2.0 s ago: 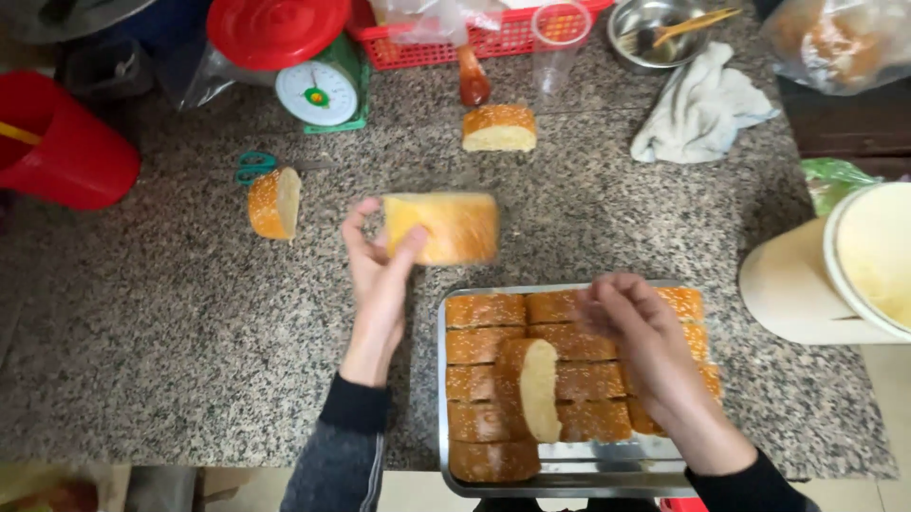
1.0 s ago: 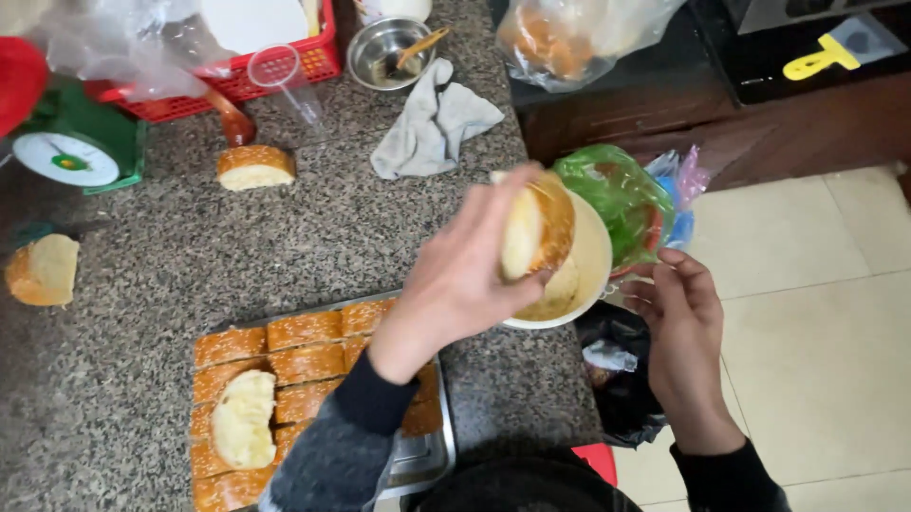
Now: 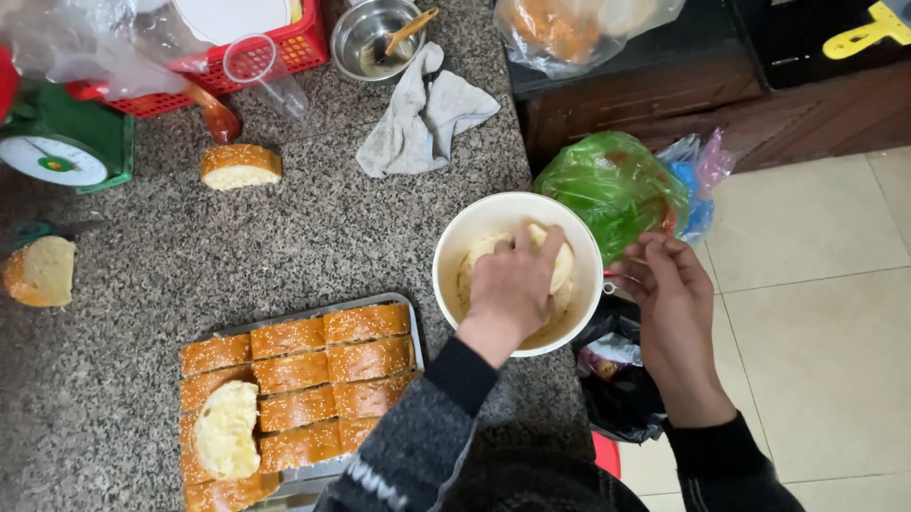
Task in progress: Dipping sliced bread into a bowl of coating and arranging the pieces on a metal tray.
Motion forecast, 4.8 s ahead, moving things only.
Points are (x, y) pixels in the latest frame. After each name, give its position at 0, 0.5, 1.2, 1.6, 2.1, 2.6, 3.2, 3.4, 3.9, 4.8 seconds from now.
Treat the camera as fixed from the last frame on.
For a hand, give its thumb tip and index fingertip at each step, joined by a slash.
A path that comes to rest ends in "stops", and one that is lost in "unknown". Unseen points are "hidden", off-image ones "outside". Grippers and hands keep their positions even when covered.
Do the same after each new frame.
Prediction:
sesame bread slice: (552, 260) (471, 266) (462, 282) (478, 309) (481, 316) (474, 260) (544, 289) (536, 268) (541, 268) (548, 274)
left hand: (550, 310)/(551, 240) (437, 296)/(435, 200) (421, 307)/(434, 216) (437, 336)/(452, 235) (445, 348)/(460, 239) (453, 302)/(424, 214) (551, 369)/(560, 201) (526, 319)/(550, 209) (515, 293)/(552, 234) (551, 318)/(554, 265)
right hand: (654, 245)/(642, 239) (584, 255)/(580, 232) (551, 300)/(542, 293) (523, 258)/(550, 229) (496, 304)/(535, 215) (497, 323)/(527, 256) (573, 272)/(556, 215) (602, 233)/(599, 200) (660, 215)/(645, 214) (659, 217)/(642, 215)

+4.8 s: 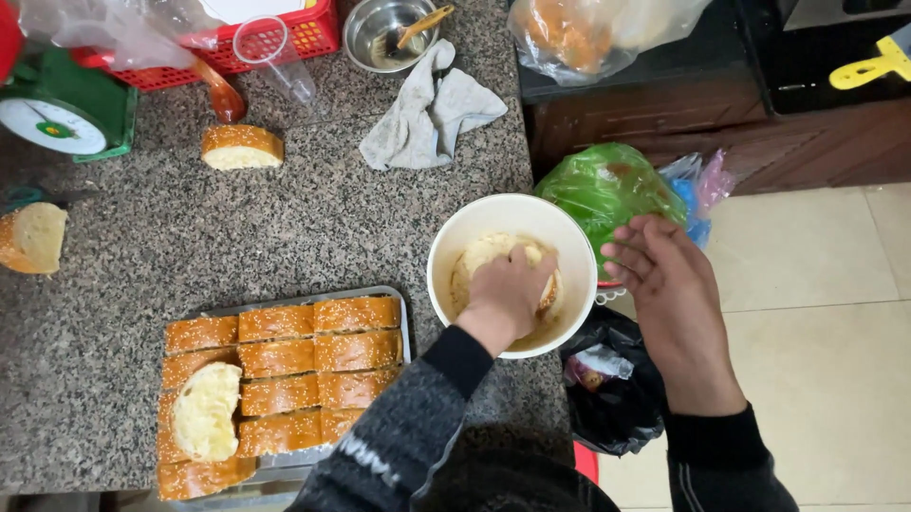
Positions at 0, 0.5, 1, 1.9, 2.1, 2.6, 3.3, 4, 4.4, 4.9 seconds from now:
sesame bread slice: (538, 277) (459, 260) (455, 275) (445, 300) (441, 315) (312, 398) (284, 489) (270, 479) stops
left hand: (538, 321)/(545, 268) (430, 304)/(425, 200) (414, 308)/(419, 206) (403, 348)/(404, 231) (406, 357)/(403, 246) (294, 461)/(243, 388) outside/(242, 500) outside/(239, 485) outside/(237, 491) outside/(218, 501)
right hand: (652, 227)/(636, 224) (577, 244)/(572, 226) (507, 287)/(500, 280) (527, 275)/(535, 229) (476, 330)/(496, 249) (385, 439)/(390, 381) (323, 484)/(331, 484) (307, 474)/(320, 472) (297, 471)/(330, 463) (325, 493)/(337, 468)

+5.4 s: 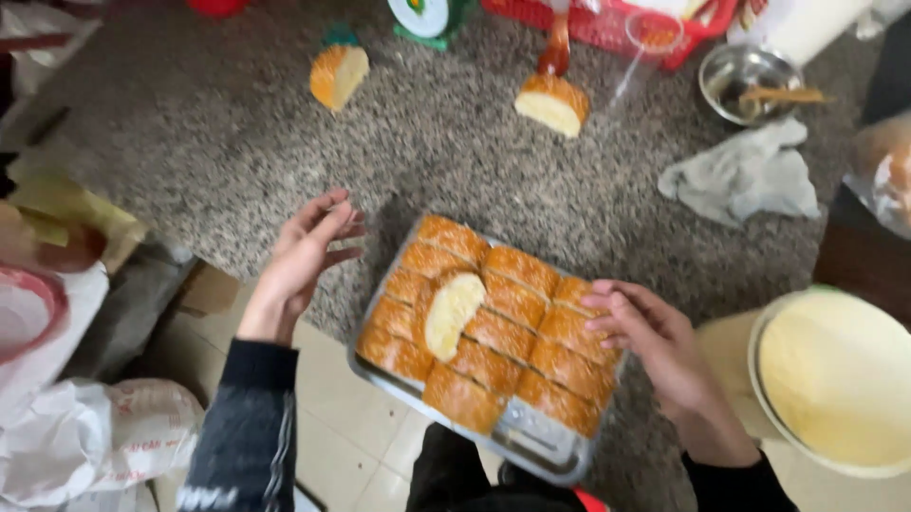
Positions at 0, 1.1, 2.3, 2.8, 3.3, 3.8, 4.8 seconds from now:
sesame bread slice: (339, 77) (341, 63) outside (820, 384) (841, 385) (887, 373) (795, 395)
left hand: (346, 206)/(349, 194) (343, 58)/(307, 70) outside (805, 431)/(858, 387) (830, 442)/(879, 379) (899, 400)/outside (779, 424)/(832, 396)
right hand: (615, 299)/(596, 287) (559, 242)/(548, 239) outside outside outside outside outside

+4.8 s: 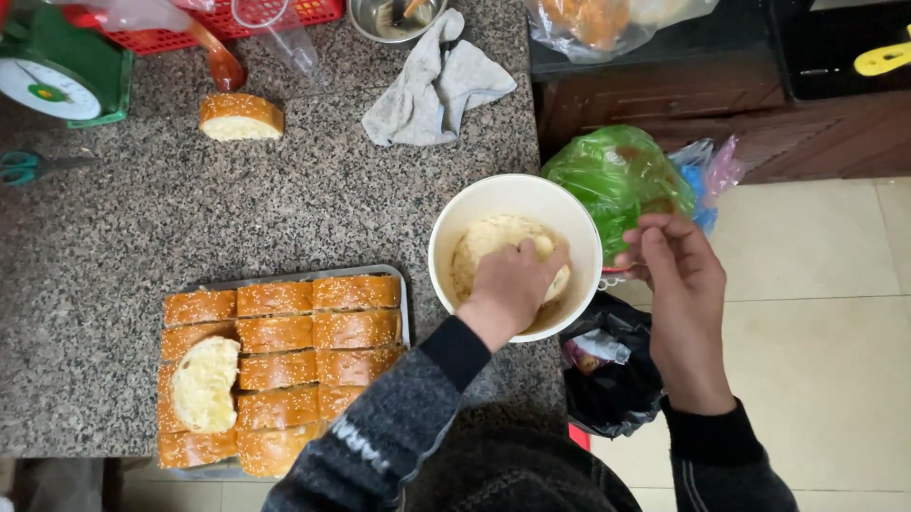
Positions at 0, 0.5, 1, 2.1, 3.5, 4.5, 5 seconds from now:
sesame bread slice: (545, 265) (555, 249) (501, 249) (523, 250) (530, 233) (539, 255) (466, 257)
left hand: (532, 301)/(559, 252) (549, 302)/(559, 234) (491, 281)/(504, 177) (479, 310)/(459, 224) (518, 277)/(537, 218) (529, 301)/(535, 231) (426, 296)/(424, 203)
right hand: (651, 230)/(643, 223) (653, 230)/(640, 227) (627, 230)/(615, 227) (561, 284)/(571, 225) (660, 215)/(647, 214) (663, 223)/(649, 222) (535, 269)/(526, 246)

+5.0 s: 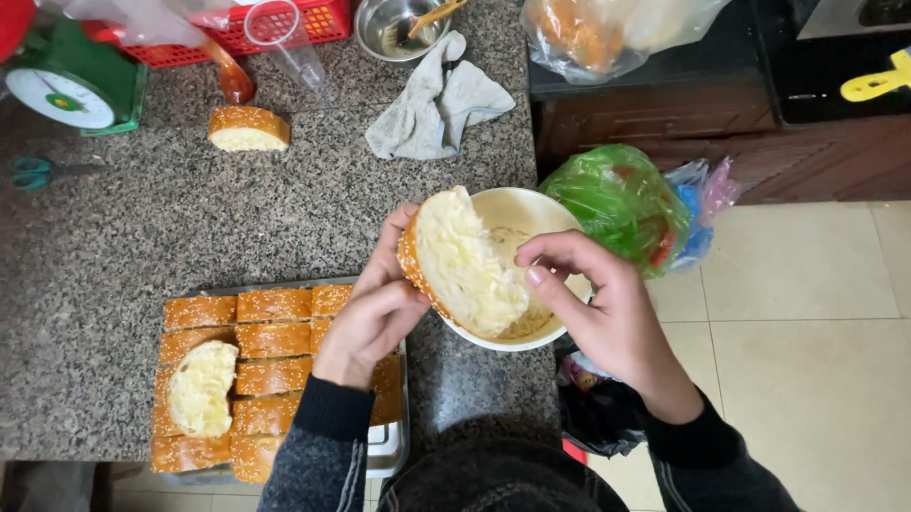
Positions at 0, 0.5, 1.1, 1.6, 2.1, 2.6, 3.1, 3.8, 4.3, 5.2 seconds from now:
sesame bread slice: (461, 263) (404, 223) (345, 267) (346, 281) (492, 273) (528, 272) (518, 262) (449, 247) (445, 270) (434, 302)
white plastic tub of coating: (520, 263) (511, 268) (636, 260) (539, 252) (524, 273) (506, 268) (503, 270) (501, 242) stops
left hand: (421, 299)/(422, 210) (363, 269)/(362, 173) (301, 319)/(289, 222) (299, 332)/(288, 230) (505, 302)/(480, 205) (527, 298)/(532, 242) (508, 301)/(515, 236) (407, 277)/(414, 193) (400, 299)/(415, 217) (386, 329)/(403, 243)
right hand: (527, 275)/(518, 253) (557, 274)/(573, 285) (718, 283)/(751, 236) (604, 256)/(618, 243) (573, 256)/(576, 256) (591, 244)/(578, 263) (574, 252)/(578, 257) (495, 267)/(486, 227) (496, 254)/(484, 247) (523, 246)/(514, 245)

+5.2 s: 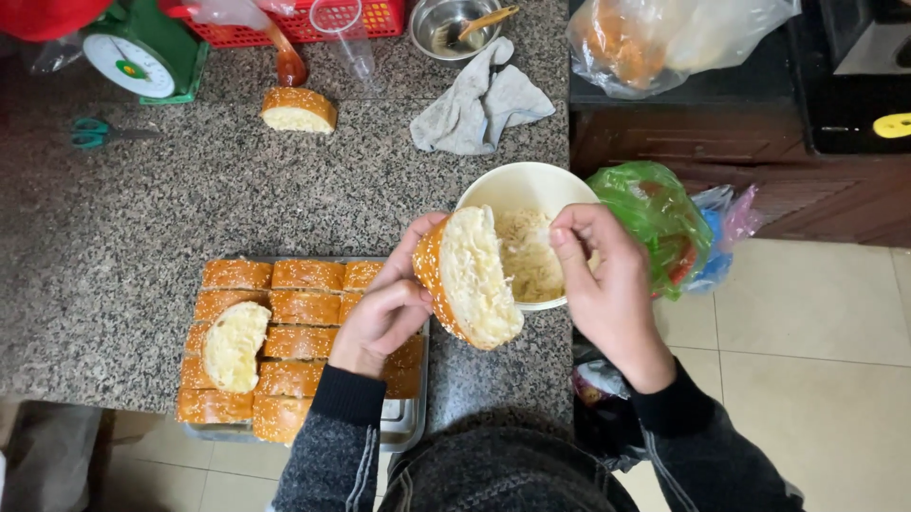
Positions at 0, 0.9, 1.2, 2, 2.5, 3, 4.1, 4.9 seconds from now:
sesame bread slice: (468, 277) (442, 288) (389, 319) (371, 439) (372, 420) (374, 418) (350, 413) (350, 413)
sesame bread slice: (298, 111) (298, 111) (298, 111) hidden hidden hidden (296, 104) (266, 109)
left hand: (422, 297)/(444, 219) (395, 315)/(411, 234) (351, 356)/(345, 274) (344, 492)/(330, 440) (349, 471)/(334, 427) (350, 462)/(334, 425) (319, 106)/(257, 84) (294, 119)/(214, 54)
right hand: (562, 227)/(555, 225) (558, 253)/(546, 244) (536, 280)/(525, 270) (409, 459)/(409, 448) (399, 436)/(413, 423) (406, 428)/(415, 429) (371, 276)/(373, 270) (392, 309)/(389, 300)

